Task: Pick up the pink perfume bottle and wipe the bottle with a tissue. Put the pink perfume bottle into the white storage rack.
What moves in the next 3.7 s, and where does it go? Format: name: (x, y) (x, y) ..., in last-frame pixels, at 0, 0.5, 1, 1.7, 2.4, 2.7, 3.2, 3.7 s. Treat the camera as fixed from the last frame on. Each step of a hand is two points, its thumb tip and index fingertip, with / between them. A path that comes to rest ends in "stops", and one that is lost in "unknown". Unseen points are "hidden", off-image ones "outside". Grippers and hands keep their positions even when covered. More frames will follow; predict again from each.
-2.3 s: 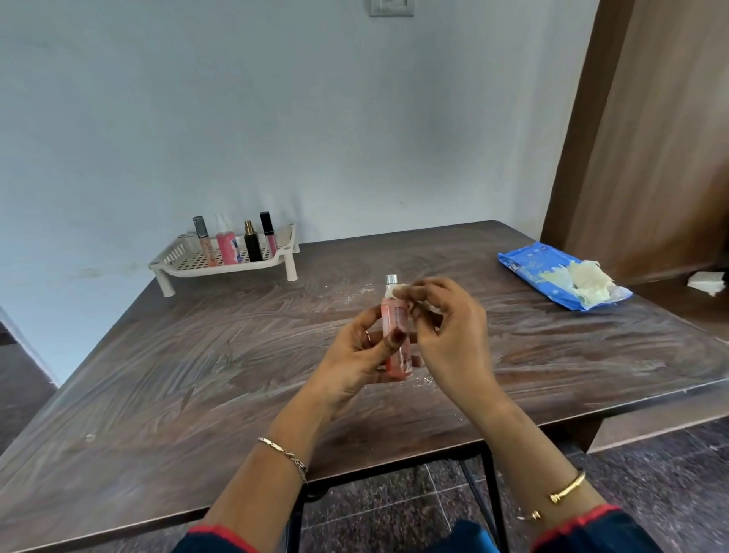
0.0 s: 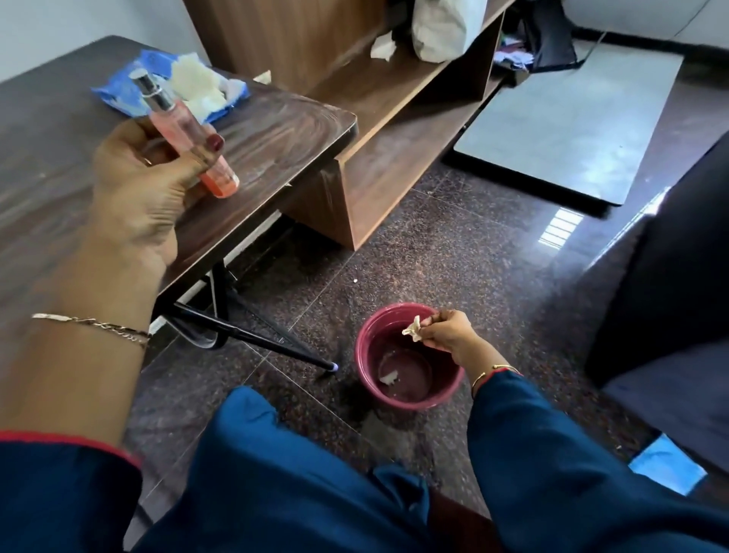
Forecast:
pink perfume bottle: hidden hidden (198, 134) (186, 111) outside outside hidden outside
small crumpled white tissue: (413, 328) (407, 374) (407, 374) (407, 374) hidden hidden hidden hidden
right hand: (418, 337)/(426, 326) (424, 344)/(428, 331) (396, 291)/(399, 282) (133, 116)/(176, 99) outside unknown

